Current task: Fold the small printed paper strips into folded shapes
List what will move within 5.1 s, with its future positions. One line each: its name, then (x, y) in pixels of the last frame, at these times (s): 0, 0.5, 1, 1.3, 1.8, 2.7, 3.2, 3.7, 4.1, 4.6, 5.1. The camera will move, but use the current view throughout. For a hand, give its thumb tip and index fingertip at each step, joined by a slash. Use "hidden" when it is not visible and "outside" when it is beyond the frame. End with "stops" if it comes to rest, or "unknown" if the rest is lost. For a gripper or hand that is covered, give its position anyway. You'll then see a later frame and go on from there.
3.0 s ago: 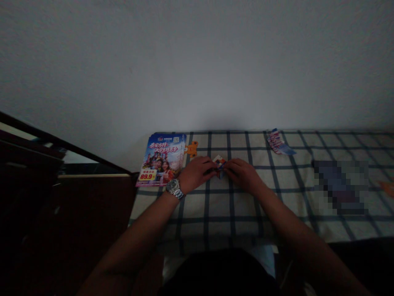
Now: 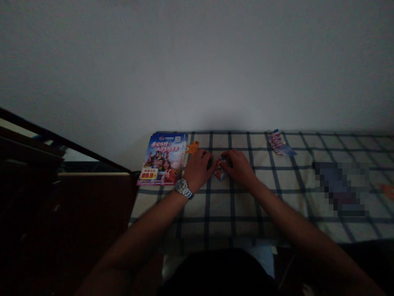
left hand: (217, 162)/(213, 161) (220, 165)/(220, 162) (221, 166)/(219, 160) (218, 163)/(217, 161) (218, 162)/(215, 163) (219, 163)/(215, 164) (221, 166)/(218, 165) stops
right hand: (222, 163)/(221, 157) (224, 165)/(227, 160) (227, 164)/(227, 165) (228, 164)/(228, 165) (228, 165)/(227, 165) (228, 165)/(227, 166) (228, 165)/(227, 167) (223, 170)/(227, 165) (225, 169)/(228, 165) (226, 168)/(229, 163) (223, 172)/(225, 167)

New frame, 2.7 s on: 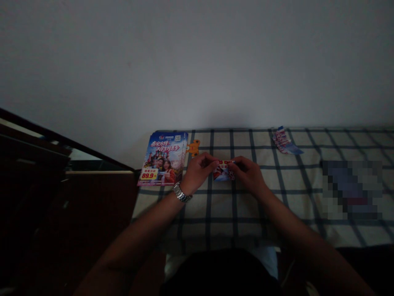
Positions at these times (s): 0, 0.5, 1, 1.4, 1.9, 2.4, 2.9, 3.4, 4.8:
left hand: (220, 163)/(216, 164) (222, 166)/(219, 165) (222, 166)/(219, 166) (221, 164)/(219, 168) (219, 162)/(218, 166) (223, 167)/(221, 166) (222, 165)/(219, 166) (224, 168)/(225, 165) (218, 162)/(217, 160)
right hand: (229, 165)/(229, 166) (229, 165)/(228, 167) (224, 170)/(228, 165) (226, 170)/(230, 165) (227, 168)/(231, 163) (224, 173)/(227, 167) (230, 164)/(230, 163) (226, 171)/(227, 170) (234, 162)/(231, 164)

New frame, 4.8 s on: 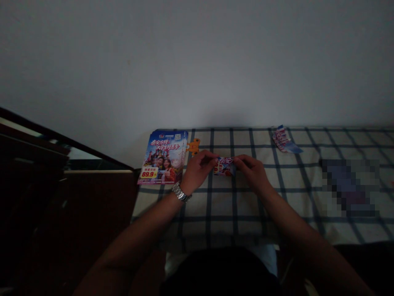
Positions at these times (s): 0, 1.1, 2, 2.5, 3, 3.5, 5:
right hand: (234, 160)/(232, 162) (229, 165)/(230, 168) (231, 163)/(230, 171) (226, 168)/(227, 166) (226, 169)/(229, 166) (231, 162)/(232, 163) (227, 168)/(230, 162)

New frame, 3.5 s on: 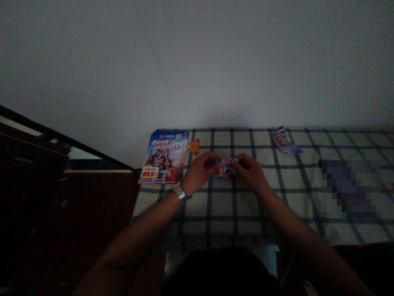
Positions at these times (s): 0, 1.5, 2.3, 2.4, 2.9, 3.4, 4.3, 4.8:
small folded printed paper: (226, 168) (226, 160) (226, 165) (225, 165) (223, 165) (223, 166) (219, 161) (220, 160)
left hand: (221, 165)/(221, 160) (220, 163)/(213, 157) (225, 168)/(223, 165) (225, 169)/(223, 167) (223, 167)/(221, 166) (225, 170)/(220, 170) (221, 164)/(216, 165) (219, 162)/(216, 156)
right hand: (231, 162)/(233, 163) (227, 168)/(230, 163) (226, 171)/(231, 170) (227, 172)/(231, 171) (226, 170)/(227, 170) (227, 171)/(228, 172) (228, 167)/(228, 166) (232, 164)/(231, 163)

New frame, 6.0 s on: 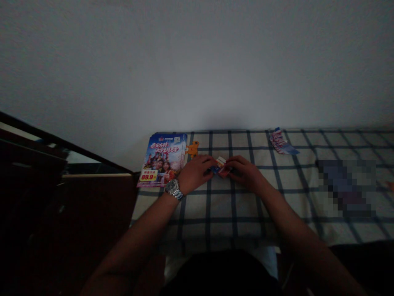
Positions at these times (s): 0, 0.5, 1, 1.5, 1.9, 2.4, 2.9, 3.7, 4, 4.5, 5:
left hand: (212, 172)/(219, 166) (217, 178)/(221, 169) (218, 177)/(221, 170) (216, 172)/(217, 171) (216, 169)/(215, 167) (215, 167)/(213, 166) stops
right hand: (228, 174)/(224, 168) (227, 176)/(223, 171) (227, 175)/(222, 171) (228, 172)/(223, 171) (228, 168)/(224, 168) (226, 164)/(223, 163) (224, 162)/(223, 160) (222, 163)/(220, 157) (222, 164)/(220, 158) (223, 166)/(222, 159) (223, 167)/(222, 163)

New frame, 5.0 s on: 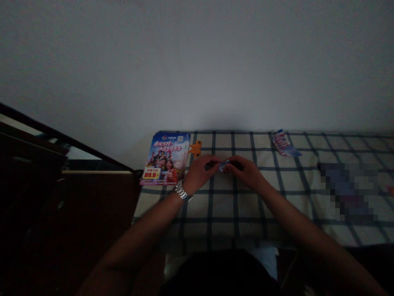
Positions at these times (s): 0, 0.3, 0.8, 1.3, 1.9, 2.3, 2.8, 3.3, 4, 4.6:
right hand: (226, 167)/(225, 163) (230, 164)/(230, 165) (232, 162)/(233, 163) (233, 162)/(234, 164) (233, 162)/(233, 163) (231, 165)/(231, 165) (231, 165)/(229, 163) (230, 167)/(228, 164) (231, 166)/(229, 164) (230, 167)/(230, 167)

